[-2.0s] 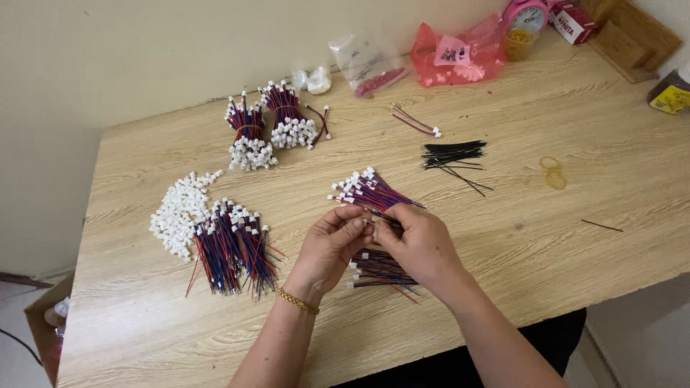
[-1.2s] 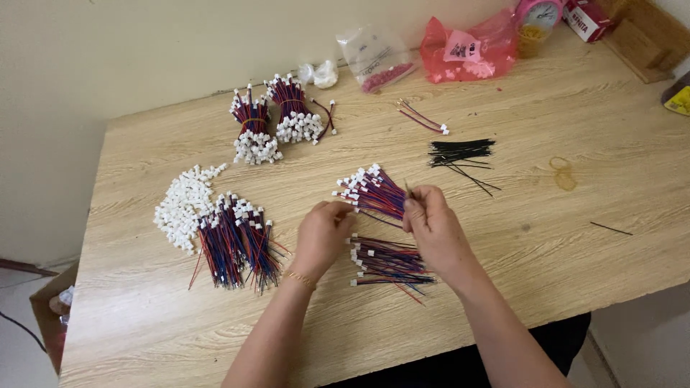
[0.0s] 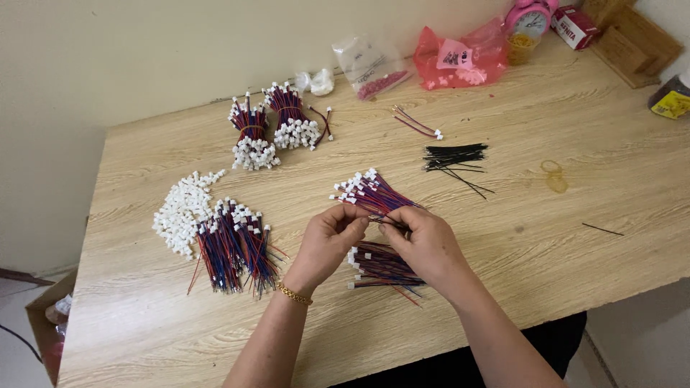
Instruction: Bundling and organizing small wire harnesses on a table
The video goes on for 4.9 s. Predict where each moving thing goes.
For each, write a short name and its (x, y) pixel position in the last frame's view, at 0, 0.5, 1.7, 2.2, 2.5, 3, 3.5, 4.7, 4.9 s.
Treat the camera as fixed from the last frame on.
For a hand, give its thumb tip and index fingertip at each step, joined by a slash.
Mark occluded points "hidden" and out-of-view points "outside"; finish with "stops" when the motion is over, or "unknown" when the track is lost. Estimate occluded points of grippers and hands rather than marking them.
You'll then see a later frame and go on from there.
red and blue wire harness with white plug: (374, 220) (374, 221) (376, 230) (380, 242) (381, 242) hidden hidden hidden hidden
small bunch of black wires: (395, 224) (392, 221) (390, 225) (400, 216) (402, 198) (391, 220) (390, 227) (391, 225) hidden
left hand: (367, 224)/(370, 217) (361, 220)/(370, 215) (366, 227)/(375, 222) (359, 237)/(364, 233) (347, 218)/(344, 208) (348, 223)/(345, 207) (364, 221)/(367, 216) (366, 223)/(372, 216) (365, 229)/(370, 223)
right hand: (386, 226)/(385, 224) (381, 224)/(386, 218) (378, 230)/(380, 225) (392, 219)/(389, 226) (403, 207)/(400, 207) (384, 221)/(381, 219) (380, 231)/(377, 226) (377, 227)/(378, 227) (375, 228)/(372, 227)

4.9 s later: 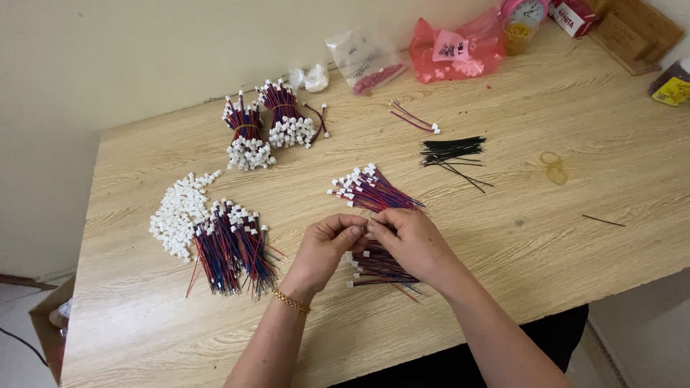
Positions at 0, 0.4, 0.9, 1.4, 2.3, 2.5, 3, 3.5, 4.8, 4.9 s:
red and blue wire harness with white plug: hidden (370, 211) (366, 207) (368, 219) (373, 222) (373, 222) (373, 223) (393, 226) (382, 233) (382, 233)
left hand: (362, 227)/(367, 221) (349, 211)/(345, 204) (350, 212)/(347, 205) (354, 218)/(358, 208) (358, 218)/(364, 211) (362, 220)/(367, 212) (367, 224)/(371, 217) (368, 223)/(373, 217) (328, 203)/(329, 192) (331, 207)/(331, 194)
right hand: (372, 226)/(368, 226) (398, 202)/(394, 206) (384, 219)/(381, 215) (377, 219)/(377, 218) (380, 224)/(382, 222) (378, 224)/(380, 226) (375, 227)/(378, 226) (390, 213)/(391, 206) (397, 200)/(393, 203) (392, 200)/(387, 200)

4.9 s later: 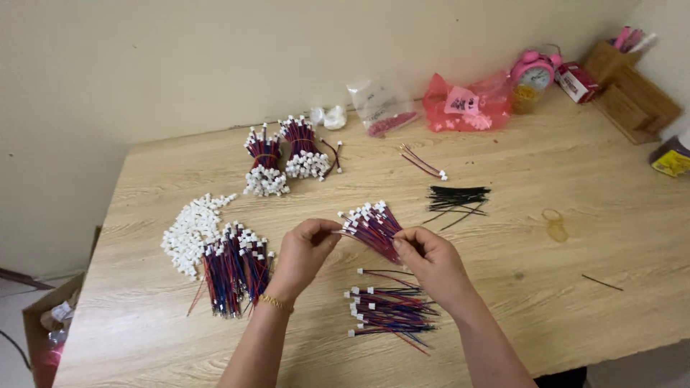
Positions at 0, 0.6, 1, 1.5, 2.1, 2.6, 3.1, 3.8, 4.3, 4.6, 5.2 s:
red and blue wire harness with white plug: (364, 241) (378, 237) (378, 236) (381, 237) (378, 235) (375, 235) (378, 238) (379, 236) (380, 260) (395, 273) (390, 277)
left hand: (339, 242)/(341, 230) (376, 238)/(375, 229) (373, 238)/(376, 231) (367, 236)/(372, 228) (365, 237)/(370, 228) (365, 235)/(368, 226) (364, 236)/(364, 221) (366, 236)/(366, 223) (364, 251)/(367, 243) (370, 271)/(375, 268) (353, 241)/(357, 238)
right hand: (398, 242)/(393, 241) (388, 242)/(384, 236) (381, 241)/(382, 235) (388, 238)/(391, 238) (383, 238)/(385, 239) (379, 241)/(378, 237) (385, 237)/(386, 237) (381, 241)/(385, 240) (388, 236)/(383, 239) (411, 227)/(404, 230) (397, 235)/(394, 236)

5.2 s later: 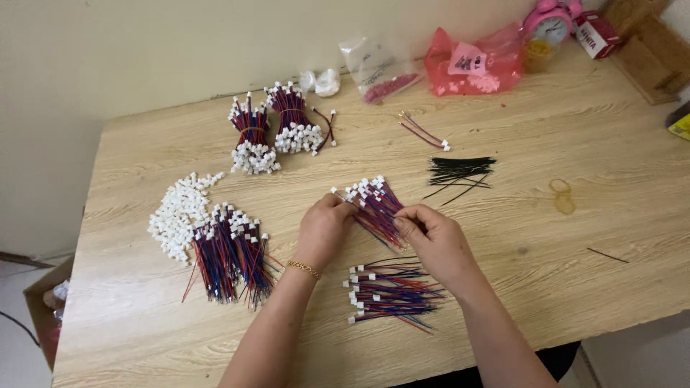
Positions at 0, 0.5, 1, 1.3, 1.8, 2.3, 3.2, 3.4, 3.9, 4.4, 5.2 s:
red and blue wire harness with white plug: (372, 230) (369, 228) (374, 234) (374, 233) (374, 232) (373, 230) (398, 258) (396, 263) (391, 263) (391, 263) hidden
red and blue wire harness with white plug: hidden hidden hidden hidden hidden hidden hidden hidden hidden (355, 208) (370, 216)
left hand: (351, 221)/(355, 217) (351, 222)/(356, 216) (359, 226)/(362, 217) (358, 227)/(362, 220) (360, 229)/(364, 221) (358, 228)/(363, 220) (375, 251)/(378, 246) (369, 267)/(373, 263) (334, 195)/(337, 180) (330, 198)/(334, 186) (348, 207)/(352, 194)
right hand: (398, 218)/(395, 219) (391, 224)/(389, 220) (382, 234)/(382, 230) (382, 231)/(381, 233) (383, 228)/(385, 232) (382, 228)/(386, 231) (428, 215)/(426, 205) (451, 202)/(455, 198) (448, 193)/(448, 194) (414, 204)/(411, 200) (390, 222)/(390, 222)

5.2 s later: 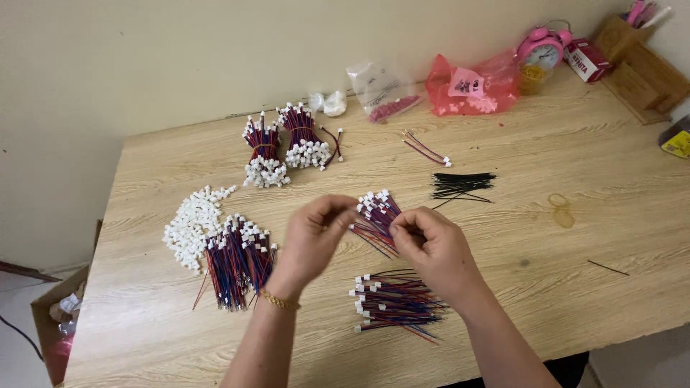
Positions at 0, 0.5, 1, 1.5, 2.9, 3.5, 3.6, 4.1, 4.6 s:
red and blue wire harness with white plug: (374, 222) (381, 233) (383, 235) (388, 241) (394, 273) (394, 272) hidden hidden hidden
small bunch of black wires: hidden hidden hidden hidden (461, 165) (410, 218) (386, 239) (405, 235) (403, 234)
left hand: (354, 216)/(357, 204) (366, 230)/(372, 222) (369, 230)/(374, 225) (372, 240)/(376, 235) (359, 270)/(363, 268) (359, 221)/(366, 205) (373, 226)/(386, 208) (346, 233)/(340, 219) (348, 230)/(348, 224)
right hand: (393, 230)/(393, 229) (388, 237)/(389, 237) (391, 238)/(393, 237) (387, 239)/(388, 239) (466, 167)/(466, 170) (413, 223)/(411, 218) (387, 254)/(383, 246) (403, 242)/(401, 238) (395, 236)/(393, 236)

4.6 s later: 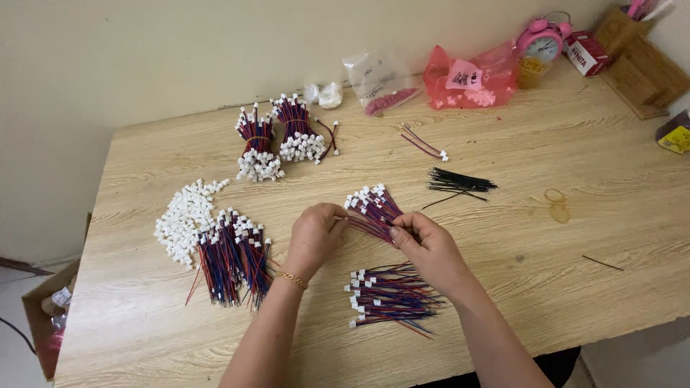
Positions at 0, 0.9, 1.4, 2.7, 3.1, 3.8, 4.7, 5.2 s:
red and blue wire harness with white plug: (369, 226) (379, 230) (381, 233) (381, 234) (382, 235) (379, 243) (389, 263) (389, 263)
red and blue wire harness with white plug: hidden hidden hidden hidden (363, 223) (363, 223) (352, 230) (372, 239)
small bunch of black wires: (401, 227) (394, 229) (403, 225) (399, 233) (398, 235) (391, 238) stops
left hand: (346, 223)/(346, 216) (373, 225)/(376, 222) (370, 227)/(372, 221) (368, 233)/(370, 222) (370, 233)/(373, 224) (366, 241)/(370, 234) (328, 231)/(330, 224) (367, 234)/(369, 229)
right hand: (394, 230)/(392, 229) (384, 232)/(382, 229) (387, 230)/(386, 229) (383, 237)/(387, 236) (383, 239)/(384, 241) (378, 243)/(378, 245) (386, 237)/(383, 237) (381, 240)/(380, 239)

